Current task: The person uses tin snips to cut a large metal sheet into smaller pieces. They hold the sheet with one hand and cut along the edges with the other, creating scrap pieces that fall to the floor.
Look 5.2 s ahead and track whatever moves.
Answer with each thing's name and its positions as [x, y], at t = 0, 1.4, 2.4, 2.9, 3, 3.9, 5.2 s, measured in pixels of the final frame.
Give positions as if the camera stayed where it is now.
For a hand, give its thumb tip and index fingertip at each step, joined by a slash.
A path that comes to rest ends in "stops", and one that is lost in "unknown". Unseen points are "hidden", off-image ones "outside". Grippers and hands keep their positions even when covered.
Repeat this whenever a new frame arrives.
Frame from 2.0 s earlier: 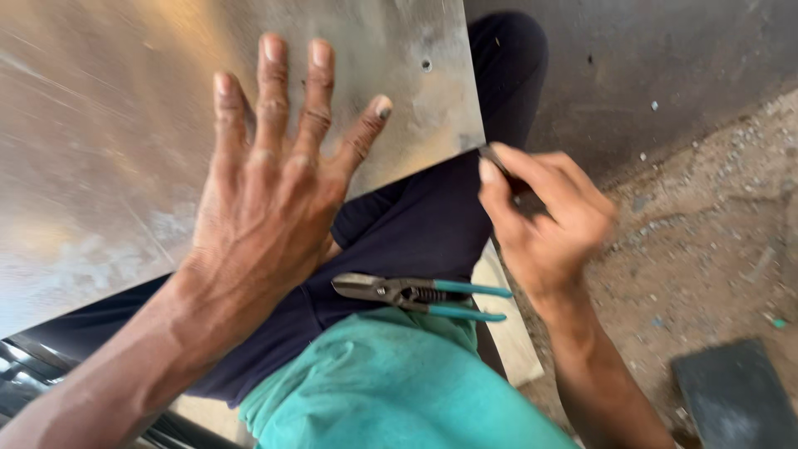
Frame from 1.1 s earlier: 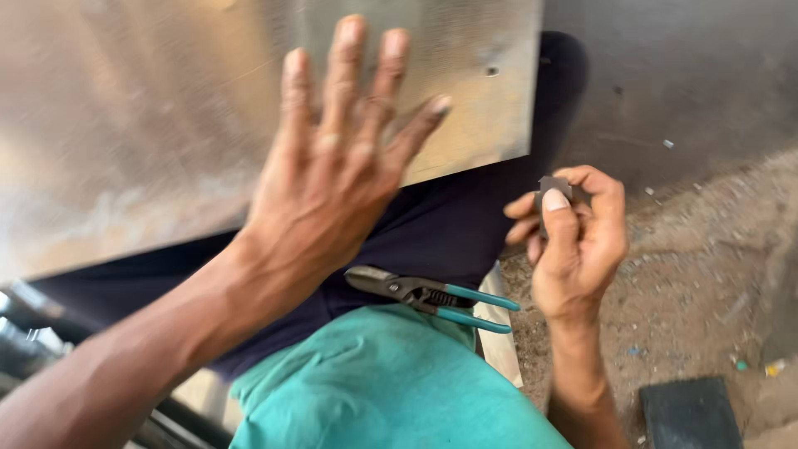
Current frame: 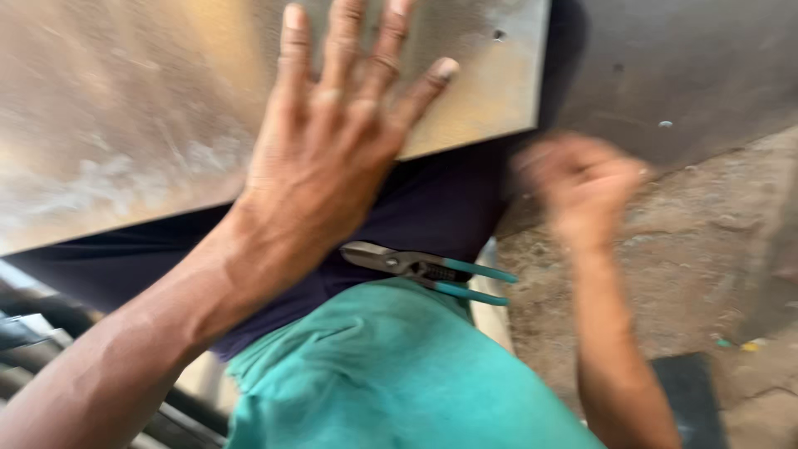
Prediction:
large galvanized metal sheet: [237, 100] [143, 175] [204, 51] [217, 64] [214, 73] [200, 95] [94, 64]
teal-handled tin snips: [421, 268] [337, 209] [413, 162] [416, 169] [411, 168] [418, 158] [472, 170]
small dark notched marking gauge: [516, 175] hidden [390, 108] stops
left hand: [369, 144]/[439, 80] [207, 273]/[223, 250] [337, 84]/[355, 77] [346, 112]/[349, 94] [353, 126]/[357, 111] [355, 172]/[362, 156] [344, 28]/[369, 20]
right hand: [517, 140]/[518, 156] [394, 271]/[368, 246] [408, 268]/[383, 222] [404, 245]/[392, 231] [397, 241]/[384, 225] [391, 216]/[386, 211] [465, 244]/[451, 237]

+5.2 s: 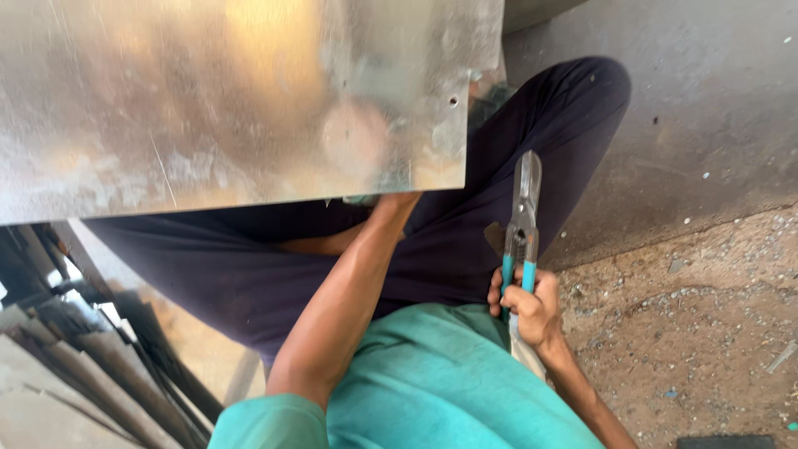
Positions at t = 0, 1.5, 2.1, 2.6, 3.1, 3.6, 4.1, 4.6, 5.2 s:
large galvanized metal sheet: [243, 102] [337, 40] [307, 124] [316, 128] [331, 126] [339, 120] [264, 144] [324, 104] [270, 109]
teal-handled tin snips: [522, 231] [496, 177] [502, 258] [473, 237] [465, 227] [462, 209] [527, 206] [476, 207] [483, 222]
small thin metal offcut: hidden hidden hidden hidden [352, 227] [321, 207] [314, 229] [443, 169] hidden
left hand: [441, 104]/[455, 99] [503, 110]/[499, 96] [370, 183]/[366, 174] [345, 237]/[304, 185] [347, 235]/[304, 176] [327, 233]/[323, 193] [324, 187]/[339, 184] [448, 141]/[456, 134] [414, 159]/[406, 155]
right hand: [507, 296]/[493, 288] [453, 254]/[438, 226] [534, 292]/[523, 277] [520, 291]/[480, 254] [501, 272]/[500, 268] [514, 256]/[502, 248] [528, 290]/[502, 260] [463, 282]/[450, 264] [486, 294]/[482, 290]

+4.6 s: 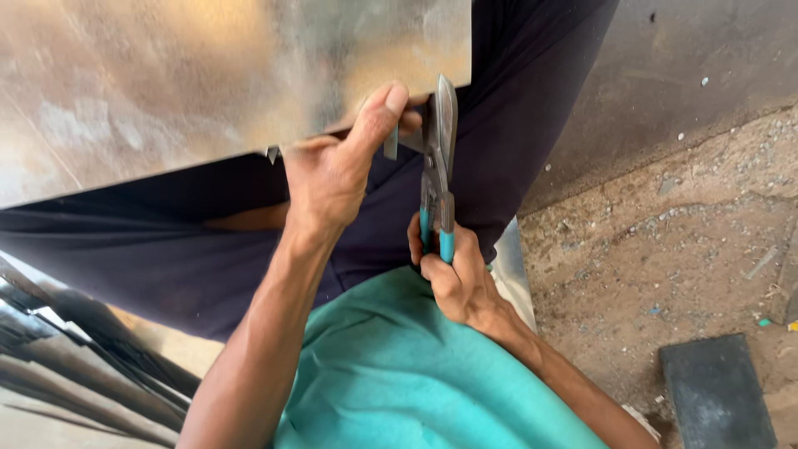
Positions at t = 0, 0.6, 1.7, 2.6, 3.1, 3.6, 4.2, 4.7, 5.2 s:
large galvanized metal sheet: [212, 77] [144, 90] [192, 97] [124, 108] [182, 73] [155, 48] outside [29, 182] [37, 192]
teal-handled tin snips: [438, 175] [446, 188] [418, 170] [391, 138] [481, 202] [656, 102] [311, 193] [313, 149] [293, 193]
left hand: [391, 106]/[401, 93] [354, 129]/[345, 123] [219, 152]/[268, 140] [348, 99]/[360, 72] [408, 69]/[406, 63] [68, 188]/[19, 135] [50, 219]/[74, 198] [92, 213]/[120, 177] [204, 151]/[202, 121]
right hand: [434, 264]/[417, 244] [461, 267]/[455, 261] [462, 234]/[448, 215] [370, 238]/[371, 227] [472, 276]/[458, 260] [606, 120]/[616, 94] [398, 262]/[359, 233] [396, 199]/[387, 184] [313, 306]/[296, 272]

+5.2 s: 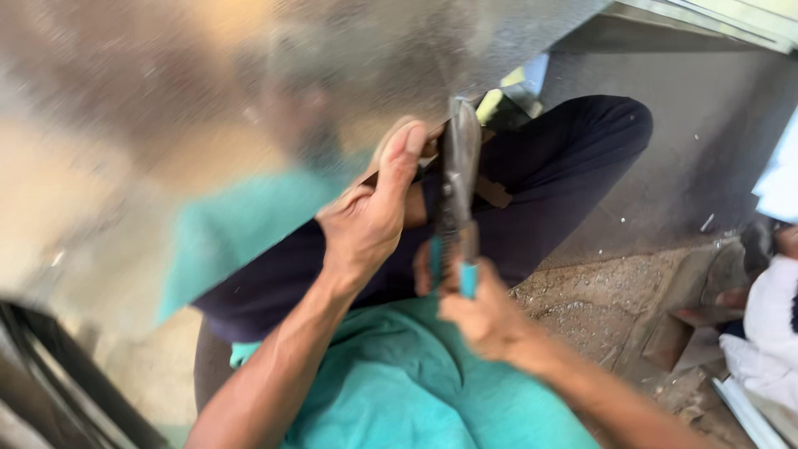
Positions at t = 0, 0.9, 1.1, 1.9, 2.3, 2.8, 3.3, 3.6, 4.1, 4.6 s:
large galvanized metal sheet: [237, 118] [205, 98] [197, 100] outside [178, 50] [309, 66] [340, 80] [350, 76] [370, 95] [345, 86]
teal-handled tin snips: [458, 206] [496, 283] [491, 281] [571, 358] stops
small dark notched marking gauge: [493, 193] [493, 193] [493, 193] hidden hidden hidden [544, 240] [539, 123] [520, 212] hidden
left hand: [411, 145]/[408, 120] [451, 103]/[430, 126] [437, 97]/[421, 111] [56, 286]/[64, 280] [129, 305]/[137, 305] [428, 217]/[435, 235] [462, 222]/[452, 210] [467, 173]/[467, 200] [480, 175]/[483, 182] [465, 169]/[459, 198]
right hand: [437, 307]/[417, 272] [517, 332]/[529, 324] [518, 334]/[532, 317] [435, 174]/[435, 199] [456, 151]/[457, 155] [534, 186]/[538, 180] [559, 251]/[565, 239] [575, 166]/[587, 158] [575, 195]/[548, 188] [549, 196]/[534, 178]

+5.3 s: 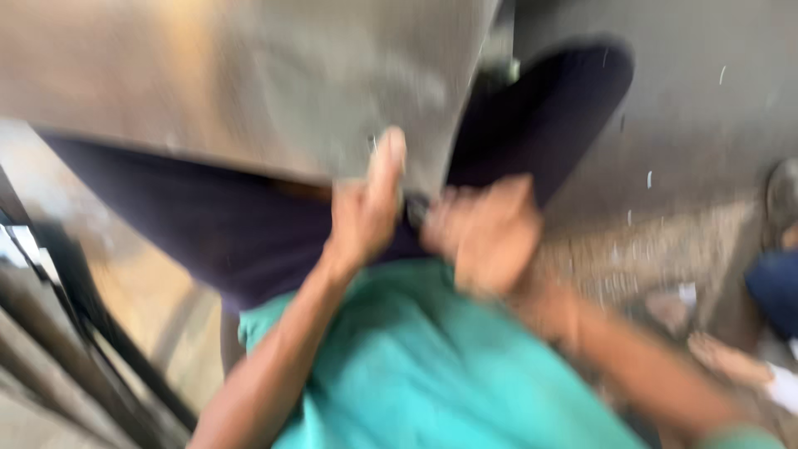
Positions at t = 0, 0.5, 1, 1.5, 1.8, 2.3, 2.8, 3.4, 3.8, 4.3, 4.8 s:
large galvanized metal sheet: [262, 85] [305, 47] [375, 19] [389, 23] [367, 26] [174, 45] [160, 38] [170, 38] [173, 22] [163, 43] [129, 16]
teal-handled tin snips: [418, 212] [453, 257] [542, 195] [528, 157] [515, 187] [464, 204] [312, 198] [295, 202] [302, 176] [416, 205] [329, 195]
left hand: [393, 177]/[399, 179] [369, 131]/[374, 132] [506, 87]/[509, 86] [488, 106]/[496, 93] [496, 87]/[485, 76] [60, 134]/[43, 122] [194, 198]/[203, 195] [219, 211]/[229, 213] [239, 202]/[248, 204] [159, 173]/[144, 169] [132, 197]/[159, 216]
right hand: [454, 195]/[448, 186] [491, 305]/[498, 281] [542, 267]/[521, 255] [527, 224]/[508, 213] [510, 259]/[496, 229] [497, 249]/[488, 234] [375, 250]/[350, 227] [332, 236]/[333, 224] [349, 215]/[341, 195] [450, 238]/[447, 235] [391, 234]/[366, 215]

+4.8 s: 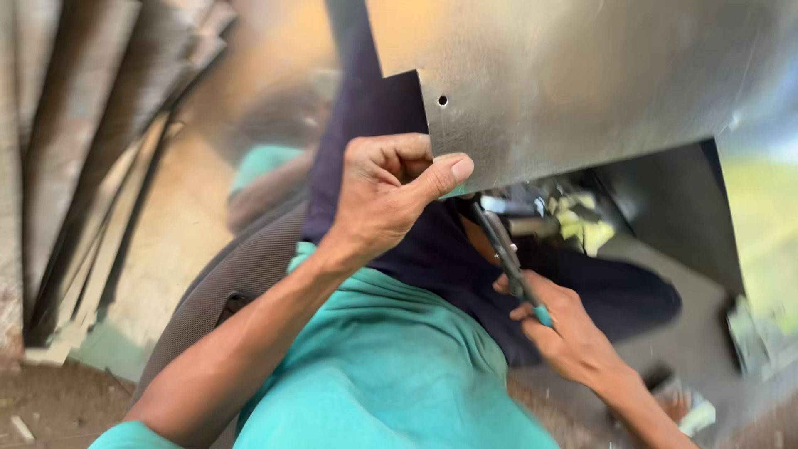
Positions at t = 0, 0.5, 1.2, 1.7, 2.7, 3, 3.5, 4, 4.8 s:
large galvanized metal sheet: [586, 81] [550, 78] [543, 118] [601, 163] [542, 129] [557, 136] [515, 105] [518, 78] outside
teal-handled tin snips: [509, 262] [529, 210] [558, 297] [549, 294] [529, 252] [533, 244] [507, 320] [495, 345] [495, 345]
narrow metal strip offcut: hidden hidden hidden hidden hidden [590, 199] [560, 198] [504, 236] hidden
left hand: [458, 171]/[446, 195] [428, 170]/[432, 173] [582, 242]/[576, 243] [618, 255]/[613, 250] [540, 210]/[536, 208] [527, 199]/[523, 186] [564, 186]/[544, 182] [509, 241]/[502, 200] [769, 308]/[775, 237]
right hand: [523, 322]/[501, 288] [564, 264]/[537, 234] [536, 348]/[515, 309] [551, 347]/[536, 304] [551, 310]/[541, 302] [547, 299]/[535, 284] [524, 362]/[520, 357] [557, 323]/[569, 300] [557, 297]/[522, 235]

